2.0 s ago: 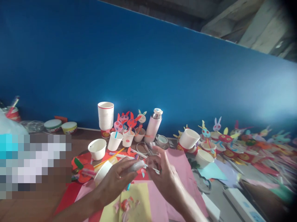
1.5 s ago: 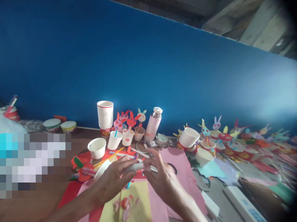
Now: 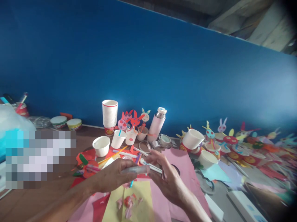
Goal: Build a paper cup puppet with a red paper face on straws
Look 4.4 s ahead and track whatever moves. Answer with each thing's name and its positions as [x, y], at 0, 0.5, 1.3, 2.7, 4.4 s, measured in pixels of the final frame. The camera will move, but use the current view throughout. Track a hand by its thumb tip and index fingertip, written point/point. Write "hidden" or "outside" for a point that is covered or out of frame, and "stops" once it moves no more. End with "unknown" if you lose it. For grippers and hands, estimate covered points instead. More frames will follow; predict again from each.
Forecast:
white glue pen: [138, 170] [139, 177] [139, 172] [147, 158] [145, 157]
left hand: [139, 173]/[143, 175] [142, 180]/[144, 187] [145, 173]/[148, 178] unknown
right hand: [152, 174]/[151, 152] [155, 173]/[144, 152] [153, 164]/[146, 150] [156, 157]/[160, 149] [149, 164]/[148, 155]

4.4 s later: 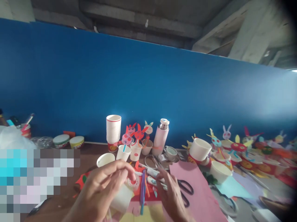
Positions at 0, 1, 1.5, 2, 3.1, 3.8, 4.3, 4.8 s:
left hand: [130, 168]/[133, 177] [132, 167]/[134, 168] [119, 163]/[121, 169] [117, 167]/[110, 177] [125, 171]/[122, 180] [119, 168]/[116, 180] [119, 178]/[124, 177] unknown
right hand: [158, 182]/[157, 171] [148, 179]/[148, 185] [153, 166]/[154, 171] [152, 166]/[151, 169] [146, 174]/[146, 174] [138, 191]/[135, 180] [135, 195]/[133, 182] [136, 191]/[135, 181]

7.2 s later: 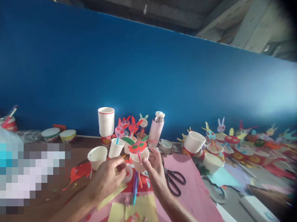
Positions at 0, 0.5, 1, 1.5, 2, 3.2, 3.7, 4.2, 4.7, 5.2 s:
paper cup puppet with red face and green ears: [139, 160] [135, 168] [133, 167] [131, 168] [132, 173] [129, 179] [128, 182] [126, 186] [126, 187] [126, 189]
left hand: [125, 167]/[125, 174] [129, 161]/[129, 163] [127, 160]/[129, 161] [123, 157]/[124, 160] [124, 157]/[125, 163] [126, 159]/[127, 165] [124, 157]/[126, 156] [129, 163]/[133, 158] [130, 164]/[133, 163] [131, 167]/[133, 166]
right hand: [145, 158]/[151, 148] [143, 160]/[144, 154] [143, 161]/[144, 156] [147, 157]/[148, 154] [145, 157]/[146, 156] [143, 160]/[146, 155] [142, 161]/[146, 157] [140, 163]/[144, 157] stops

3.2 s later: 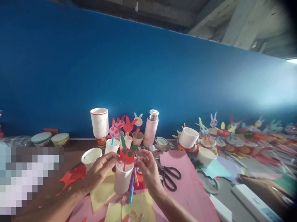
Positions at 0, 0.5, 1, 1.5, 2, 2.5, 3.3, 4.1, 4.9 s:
paper cup puppet with red face and green ears: [123, 178] [122, 181] [121, 186] [120, 187] [121, 188] [119, 190] [108, 177] stops
left hand: [119, 159]/[122, 164] [118, 157]/[121, 156] [123, 163]/[127, 157] [124, 164]/[128, 162] [125, 167]/[128, 165] [125, 167]/[126, 164] [112, 156]/[116, 154] [109, 153]/[116, 150] [110, 156]/[117, 150]
right hand: [138, 158]/[141, 153] [137, 160]/[141, 155] [135, 162]/[139, 156] [135, 162]/[139, 155] [134, 162]/[139, 154] [132, 164]/[139, 152] [130, 183]/[123, 175] [126, 199]/[119, 188] [118, 204]/[120, 187]

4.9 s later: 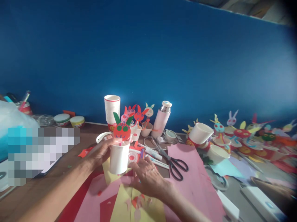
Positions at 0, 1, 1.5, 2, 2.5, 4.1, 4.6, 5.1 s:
paper cup puppet with red face and green ears: [119, 158] [120, 158] [122, 160] [124, 165] [131, 173] [132, 164] [136, 163] [138, 165]
left hand: [123, 139]/[130, 135] [124, 140]/[130, 136] [128, 142]/[131, 140] [131, 146]/[135, 144] [138, 152]/[144, 148] [132, 146]/[135, 143] [131, 144]/[135, 143] [142, 157]/[143, 151]
right hand: [128, 182]/[130, 169] [145, 154]/[143, 146] [144, 151]/[142, 149] [147, 148]/[149, 140] [146, 149]/[148, 141] [149, 146]/[153, 141] stops

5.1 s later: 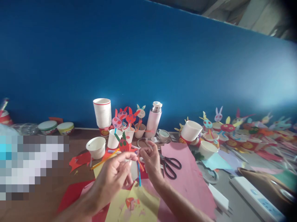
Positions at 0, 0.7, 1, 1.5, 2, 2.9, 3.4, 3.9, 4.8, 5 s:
paper cup puppet with red face and green ears: [131, 169] [128, 179] [126, 178] [126, 177] [126, 176] [127, 177] stops
left hand: [132, 160]/[135, 153] [132, 160]/[136, 154] [131, 160]/[135, 158] [131, 158]/[132, 162] [129, 159]/[133, 160] [131, 160]/[133, 156] [132, 162]/[135, 156] [131, 165]/[136, 157] [132, 165]/[136, 163] [132, 165]/[134, 165]
right hand: [142, 149]/[147, 143] [134, 156]/[140, 146] [133, 157]/[139, 148] [141, 149]/[141, 146] [138, 152]/[137, 155] [139, 152]/[141, 158] [134, 161]/[140, 163] [134, 162]/[138, 164] [135, 163]/[137, 166] [134, 162]/[136, 166]

